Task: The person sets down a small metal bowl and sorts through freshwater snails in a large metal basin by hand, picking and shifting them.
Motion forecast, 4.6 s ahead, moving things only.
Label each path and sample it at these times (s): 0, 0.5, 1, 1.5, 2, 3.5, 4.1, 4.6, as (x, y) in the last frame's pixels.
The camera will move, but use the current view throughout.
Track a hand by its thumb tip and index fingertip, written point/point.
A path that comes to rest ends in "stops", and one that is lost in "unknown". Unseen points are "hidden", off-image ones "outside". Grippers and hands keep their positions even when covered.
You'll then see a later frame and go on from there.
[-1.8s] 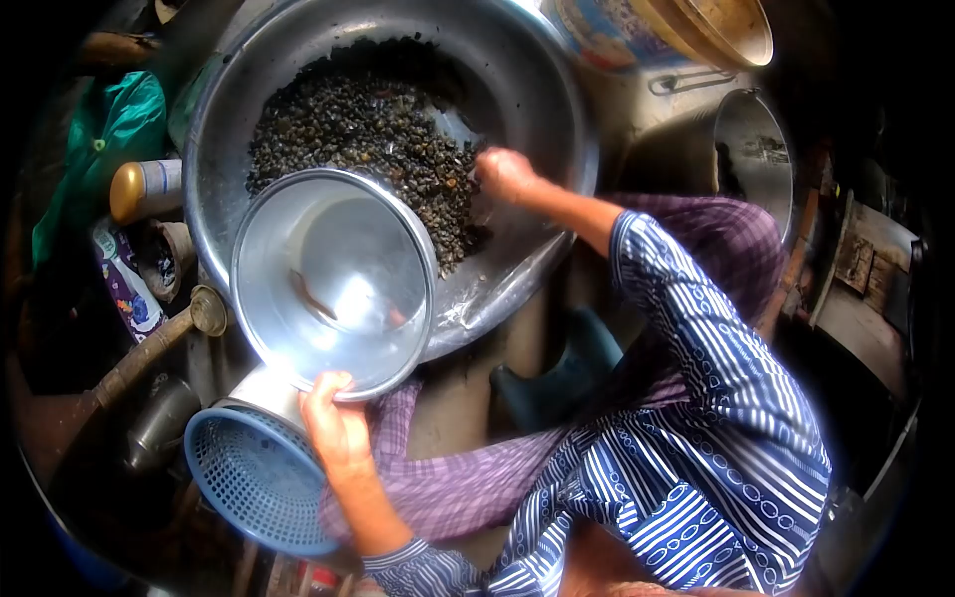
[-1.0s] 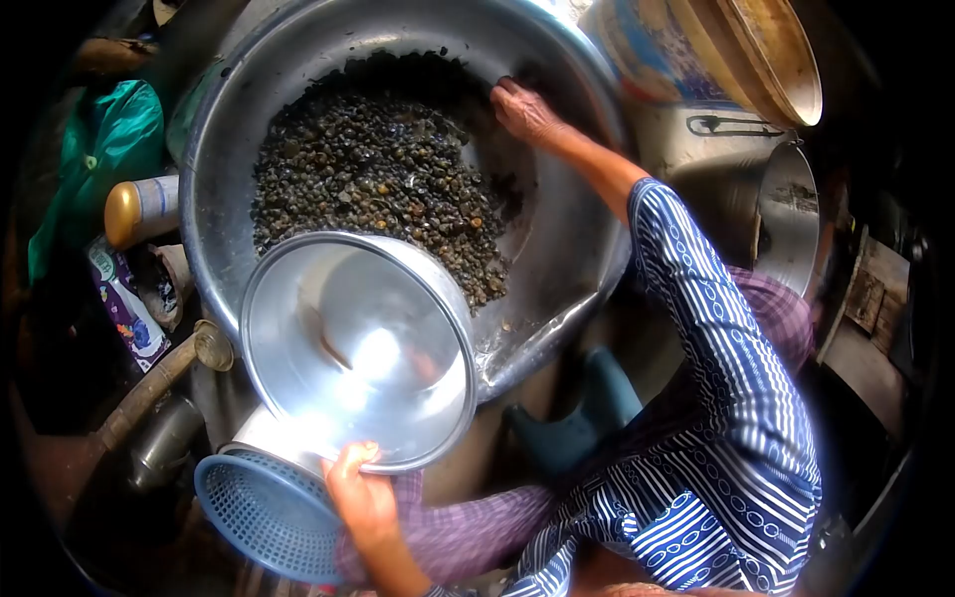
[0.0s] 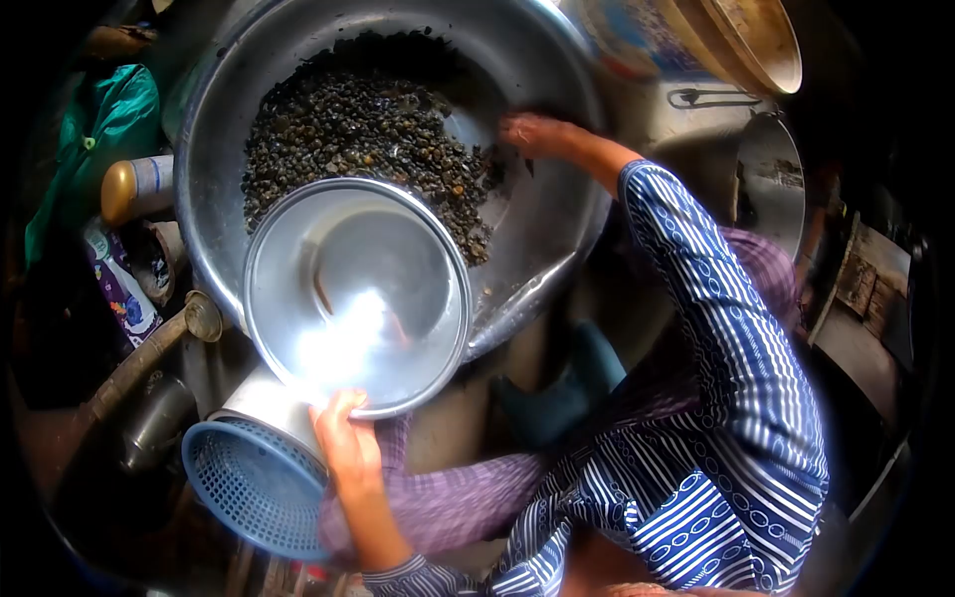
small metal bowl: (358, 297) (389, 309) (400, 308) (407, 308) (416, 300) (375, 316) stops
left hand: (357, 394)/(339, 376) (377, 399)/(353, 382) (378, 392)/(357, 380) (383, 385)/(378, 373) (387, 378)/(385, 364) (370, 401)/(368, 400) (372, 398)/(371, 389) (374, 398)/(373, 397)
right hand: (515, 140)/(503, 132) (544, 219)/(539, 225) (542, 243)/(540, 243) (527, 236)/(532, 239) (423, 338)/(402, 333) (492, 237)/(487, 230) (491, 236)/(490, 235) (517, 211)/(511, 209)

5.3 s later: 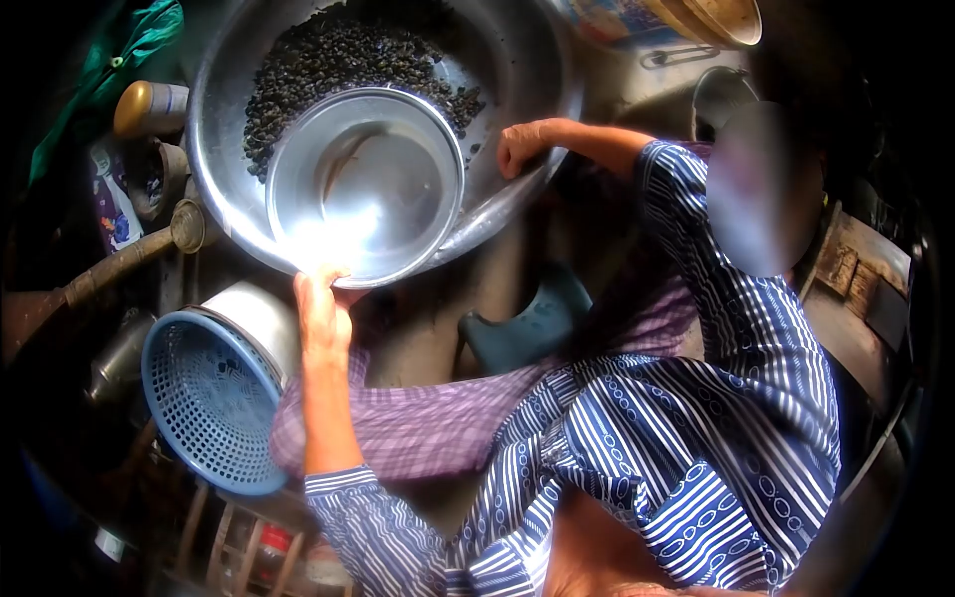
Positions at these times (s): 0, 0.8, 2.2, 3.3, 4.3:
small metal bowl: (366, 188) (370, 225) hidden (425, 332) (417, 317)
left hand: (339, 268)/(344, 258) (354, 274)/(365, 257) (376, 304)/(379, 285) (392, 332)/(388, 302) (316, 247)/(306, 254)
right hand: (514, 176)/(507, 176) (529, 179)/(525, 178) (430, 194)/(412, 181) (416, 223)/(404, 225) (420, 204)/(407, 201)

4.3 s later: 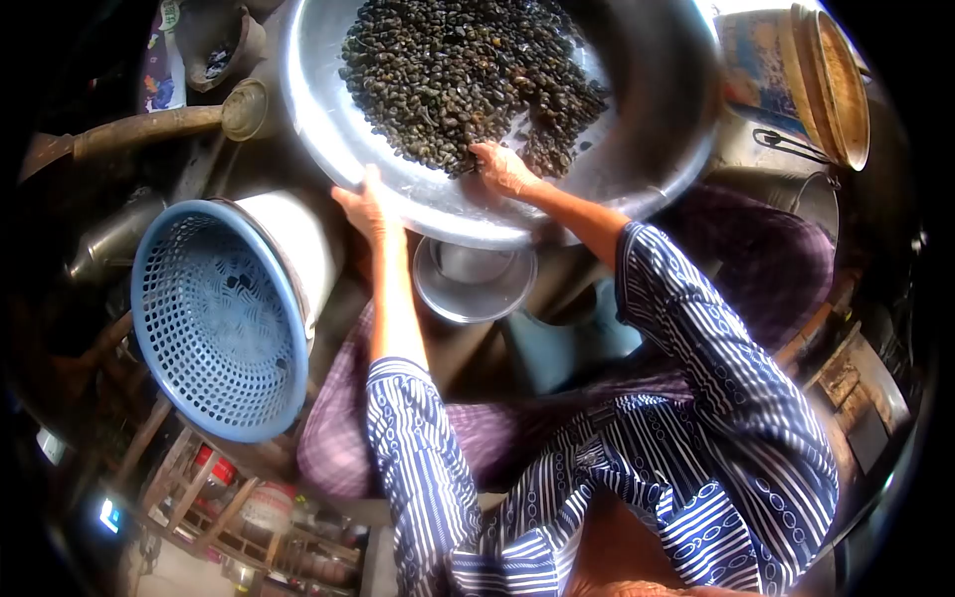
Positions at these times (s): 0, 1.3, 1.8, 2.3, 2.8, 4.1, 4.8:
left hand: (366, 168)/(344, 177) (373, 177)/(356, 191) (371, 179)/(357, 192) (376, 183)/(359, 192) (372, 182)/(357, 195) (366, 184)/(349, 199) (366, 185)/(351, 200)
right hand: (486, 161)/(471, 154) (485, 180)/(470, 175) (461, 177)/(460, 171) (470, 174)/(453, 171) (455, 182)/(452, 178) (445, 268)/(431, 269) (452, 181)/(432, 165)

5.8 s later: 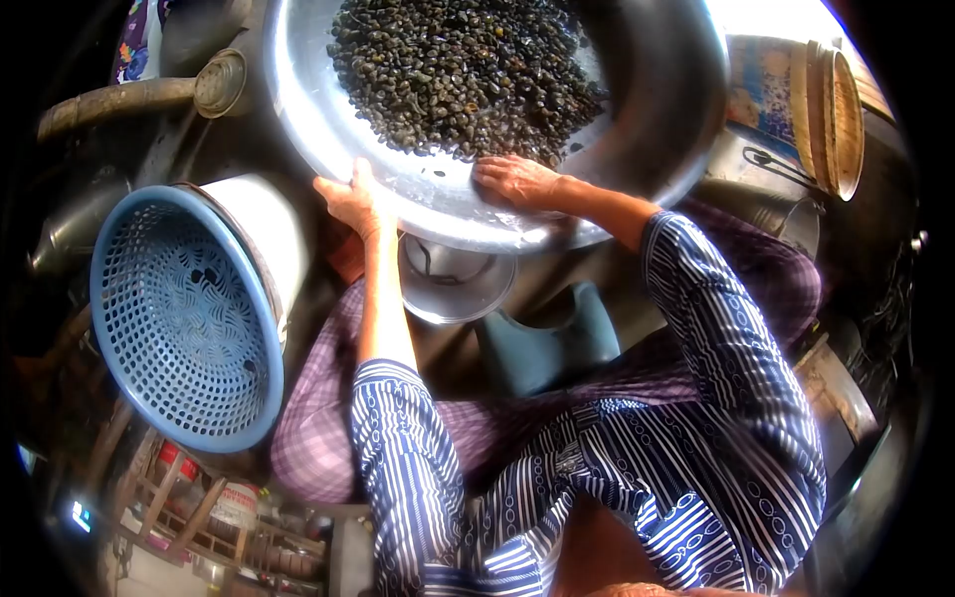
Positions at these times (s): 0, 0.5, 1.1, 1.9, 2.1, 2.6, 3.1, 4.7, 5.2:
left hand: (361, 162)/(336, 166) (355, 158)/(337, 171) (361, 160)/(336, 166) (355, 156)/(338, 169) (355, 157)/(338, 169) (354, 158)/(319, 167) (489, 161)/(489, 171) (403, 162)/(401, 161) (404, 166)/(403, 165)
right hand: (497, 193)/(477, 175) (503, 173)/(485, 161) (495, 166)/(486, 154) (460, 171)/(463, 160) (481, 164)/(486, 158) (459, 185)/(463, 186) (465, 198)/(465, 195) (475, 163)/(450, 149) (479, 155)/(463, 143)

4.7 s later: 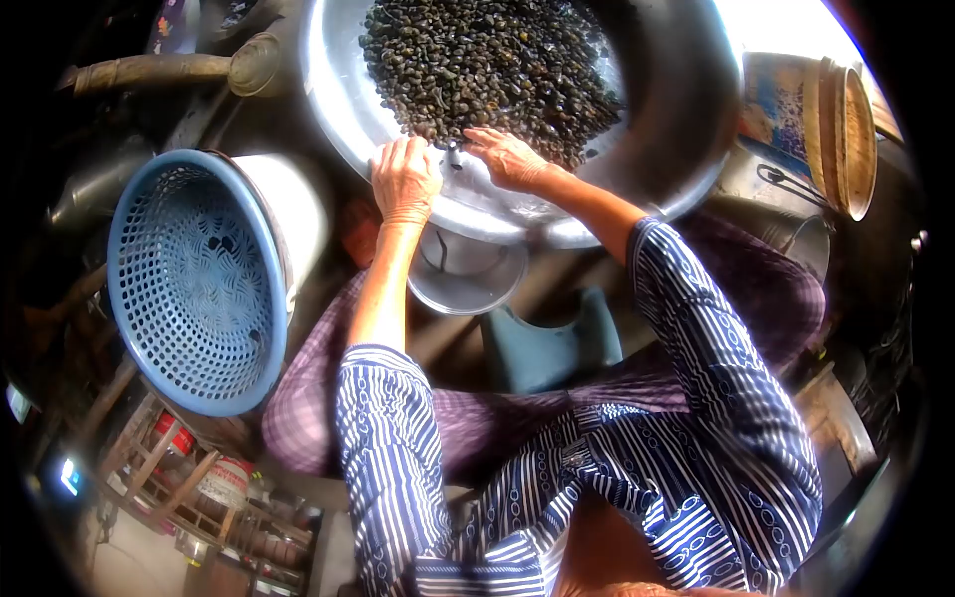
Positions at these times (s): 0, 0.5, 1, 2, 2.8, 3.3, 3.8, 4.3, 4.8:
right hand: (494, 159)/(471, 145) (498, 152)/(484, 140) (488, 153)/(469, 148) (495, 155)/(490, 150) (466, 200)/(458, 193) (470, 213)/(459, 207) (457, 245)/(449, 241) (494, 204)/(492, 195) (513, 154)/(506, 148)

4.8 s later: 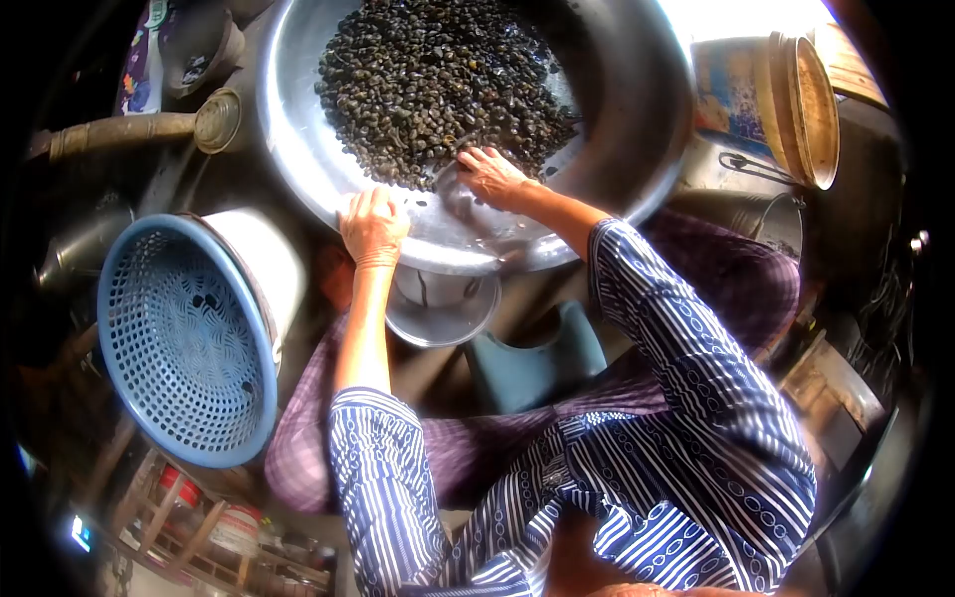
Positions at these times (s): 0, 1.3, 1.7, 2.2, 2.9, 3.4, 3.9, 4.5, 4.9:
right hand: (472, 186)/(465, 181) (478, 195)/(460, 192) (489, 172)/(486, 172) (473, 175)/(467, 169) (436, 183)/(435, 183) (436, 206)/(428, 201) (434, 203)/(425, 205) (419, 190)/(411, 191) (410, 161)/(412, 180)

